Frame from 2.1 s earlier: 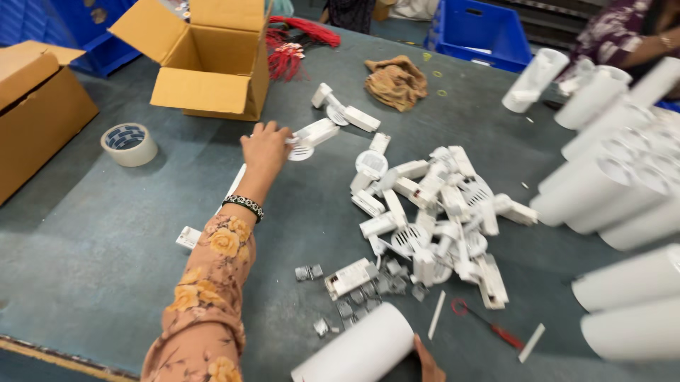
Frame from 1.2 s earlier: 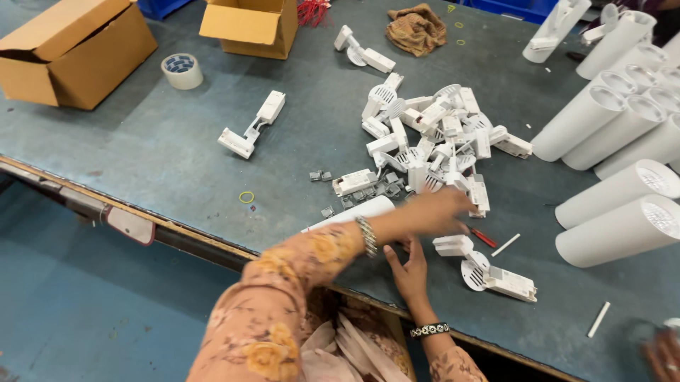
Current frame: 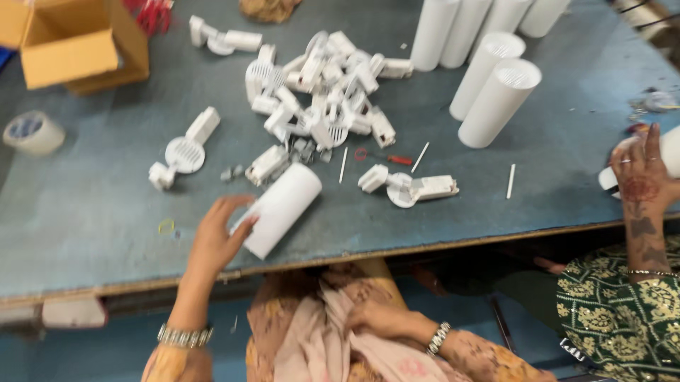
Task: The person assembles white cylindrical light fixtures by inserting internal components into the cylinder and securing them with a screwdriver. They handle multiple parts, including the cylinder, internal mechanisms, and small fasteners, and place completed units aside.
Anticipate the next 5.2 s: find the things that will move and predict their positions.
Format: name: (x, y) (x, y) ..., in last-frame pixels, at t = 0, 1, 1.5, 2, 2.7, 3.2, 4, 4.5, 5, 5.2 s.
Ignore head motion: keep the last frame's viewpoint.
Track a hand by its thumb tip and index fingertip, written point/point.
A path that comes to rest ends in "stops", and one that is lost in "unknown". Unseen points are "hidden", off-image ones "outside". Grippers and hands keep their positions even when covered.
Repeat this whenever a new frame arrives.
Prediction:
white cylindrical light housing: (279, 209) (287, 216) (283, 216) (275, 210) (279, 208) (281, 210) (281, 205) (280, 204) (293, 211) (299, 217)
left hand: (256, 219)/(250, 200) (234, 195)/(219, 178) (255, 258)/(243, 234) (253, 249)/(250, 243) (238, 231)/(234, 227) (238, 233)/(232, 218) (246, 226)/(239, 222) (259, 221)/(252, 215) (273, 232)/(269, 221) (290, 237)/(284, 227)
right hand: (359, 339)/(345, 339) (381, 276)/(373, 261) (282, 237)/(267, 205) (263, 222)/(256, 198) (259, 216)/(255, 201) (267, 215)/(262, 201) (268, 215)/(261, 197) (268, 217)/(260, 196) (287, 235)/(276, 211) (301, 241)/(301, 229)

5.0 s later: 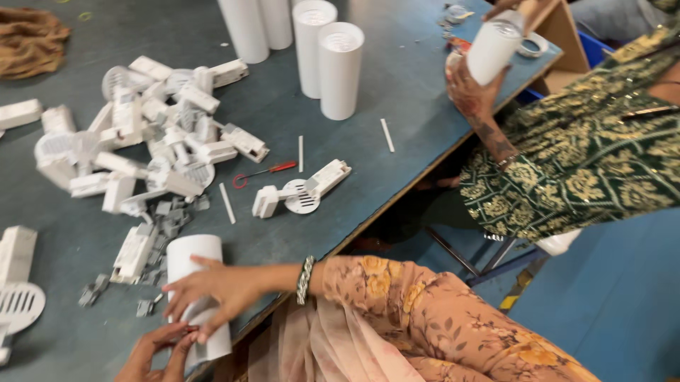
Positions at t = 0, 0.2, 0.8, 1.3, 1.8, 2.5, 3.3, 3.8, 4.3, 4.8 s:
white cylindrical light housing: (199, 297) (211, 299) (217, 277) (218, 269) (214, 273) (224, 267) (223, 267) (221, 272) (223, 273) (226, 259)
white driver assembly with vented disc: (304, 193) (304, 193) (304, 193) (304, 193) (304, 193) (304, 193) (309, 198) (306, 204) (320, 201) (316, 220)
left hand: (189, 335)/(177, 327) (213, 325)/(199, 319) (261, 308)/(250, 291) (260, 290)/(256, 285) (256, 296)/(254, 292) (272, 288)/(270, 285) (267, 284)/(263, 283) (261, 291)/(257, 290) (266, 291)/(262, 289) (280, 265)/(276, 262)
right hand: (206, 342)/(177, 321) (226, 338)/(218, 324) (263, 299)/(259, 294) (268, 276)/(267, 276) (276, 281)/(276, 276) (306, 208)/(305, 215) (328, 202)/(319, 174) (310, 208)/(299, 215) (326, 214)/(301, 201) (311, 253)/(289, 230)

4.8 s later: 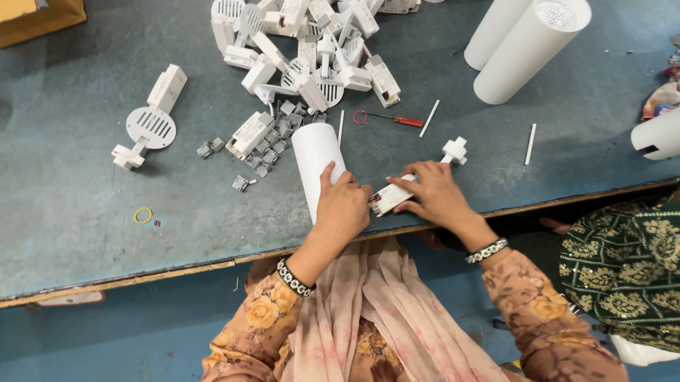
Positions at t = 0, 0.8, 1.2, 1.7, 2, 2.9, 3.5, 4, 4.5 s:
white cylindrical light housing: (322, 173) (317, 178) (315, 178) (314, 179) (302, 177) (307, 179) (306, 176) (306, 175) (312, 176)
red-handled screwdriver: (399, 120) (404, 125) (460, 122) (407, 164) (407, 168) (383, 180) (383, 188) stops
left hand: (366, 204)/(364, 200) (361, 212)/(359, 208) (354, 210)/(356, 209) (356, 214)/(356, 209) (348, 207)/(350, 204) (351, 199)/(355, 199) (355, 196)/(355, 200) (352, 197)/(357, 199) (358, 196)/(358, 198)
right hand: (398, 209)/(390, 178) (417, 133)/(418, 119) (458, 126)/(467, 106) (420, 155)/(426, 135) (417, 163)/(428, 142) (384, 181)/(388, 161) (386, 191)/(391, 173) (388, 192)/(395, 176) (383, 194)/(388, 181)

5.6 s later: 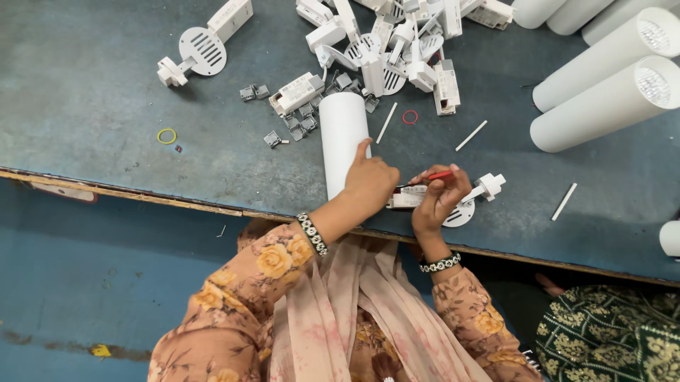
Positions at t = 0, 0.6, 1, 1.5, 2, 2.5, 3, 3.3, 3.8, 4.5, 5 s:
red-handled screwdriver: (430, 178) (437, 178) (424, 179) (409, 181) (408, 184) (419, 182) (442, 187) (420, 183) (416, 186) (417, 193) (418, 193)
left hand: (386, 179)/(384, 183) (380, 193)/(377, 181) (375, 190)/(375, 183) (345, 205)/(344, 194) (396, 193)/(398, 177) (383, 180)/(381, 174) (385, 178)/(383, 181) (392, 177)/(385, 182) (388, 179)/(385, 181) (387, 178)/(383, 181) (385, 182)/(382, 186)
right hand: (436, 180)/(453, 164) (445, 179)/(462, 161) (427, 182)/(442, 167) (389, 189)/(401, 164) (392, 188)/(401, 166) (403, 181)/(414, 164) (481, 165)/(455, 172) (445, 162)/(429, 180) (440, 170)/(427, 189) (438, 182)/(425, 198) (439, 187)/(424, 202)

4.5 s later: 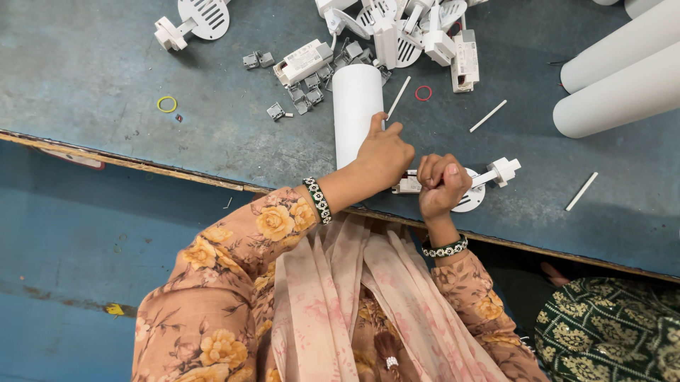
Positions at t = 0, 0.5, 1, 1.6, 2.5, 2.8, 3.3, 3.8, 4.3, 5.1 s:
white cylindrical light housing: (359, 121) (363, 121) (363, 120) (374, 125) (374, 125) (374, 125) (375, 124) (378, 118) (371, 100) (370, 96)
white driver assembly with vented disc: (460, 188) (460, 188) (460, 188) (460, 188) (460, 188) (464, 188) (464, 184) (469, 178) (473, 178) (463, 174)
red-handled screwdriver: (429, 175) (430, 175) (428, 175) (577, 177) (559, 154) stops
small grey plastic clip: (275, 111) (275, 111) (275, 111) (275, 111) (292, 104) (400, 165) (435, 152) (438, 142) (432, 138) (435, 129)
left hand: (398, 160)/(394, 163) (396, 165)/(392, 168) (397, 168)/(395, 171) (395, 134)/(393, 127) (293, 111)/(292, 100) (386, 175)/(387, 162) (392, 201)/(420, 154) (397, 168)/(420, 148) (409, 141)/(418, 133) (411, 154)/(426, 126)
right hand: (453, 165)/(437, 182) (453, 170)/(436, 185) (452, 170)/(434, 185) (572, 161)/(559, 173) (483, 175)/(489, 173) (405, 196)/(420, 166) (435, 163)/(440, 141) (434, 156)/(442, 134) (423, 140)/(432, 130) (435, 135)/(438, 128)

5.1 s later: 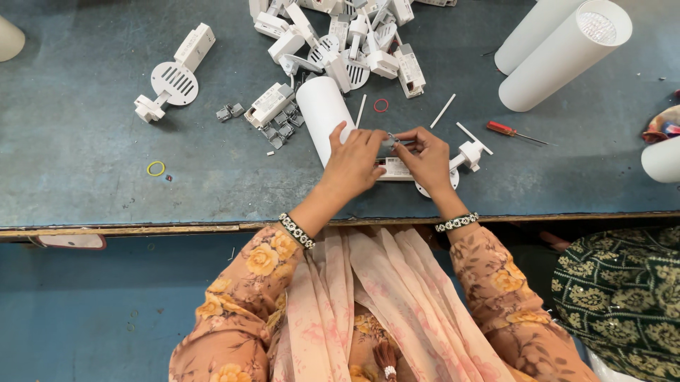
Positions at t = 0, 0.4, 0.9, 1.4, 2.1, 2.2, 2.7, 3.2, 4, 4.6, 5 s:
small grey plastic clip: (390, 140) (393, 141) (388, 157) (385, 157) (381, 165) (382, 164) (380, 166) (381, 168) (378, 170) (377, 180) (374, 179)
left hand: (378, 167)/(384, 139) (390, 150)/(386, 143) (358, 190)/(374, 154) (360, 190)/(372, 160) (369, 163)/(370, 159) (368, 162)/(370, 156) (370, 164)/(373, 158) (370, 167)/(373, 164) (362, 179)/(373, 150) (380, 172)/(372, 130) (379, 167)/(369, 125)
right hand: (396, 145)/(398, 138) (397, 150)/(397, 132) (393, 163)/(390, 147) (387, 164)/(382, 150) (384, 170)/(381, 160) (385, 171)/(380, 159) (384, 171)/(379, 161) (384, 172)/(381, 164) (383, 172)/(376, 160) (374, 192)/(376, 169) (373, 190)/(377, 169)

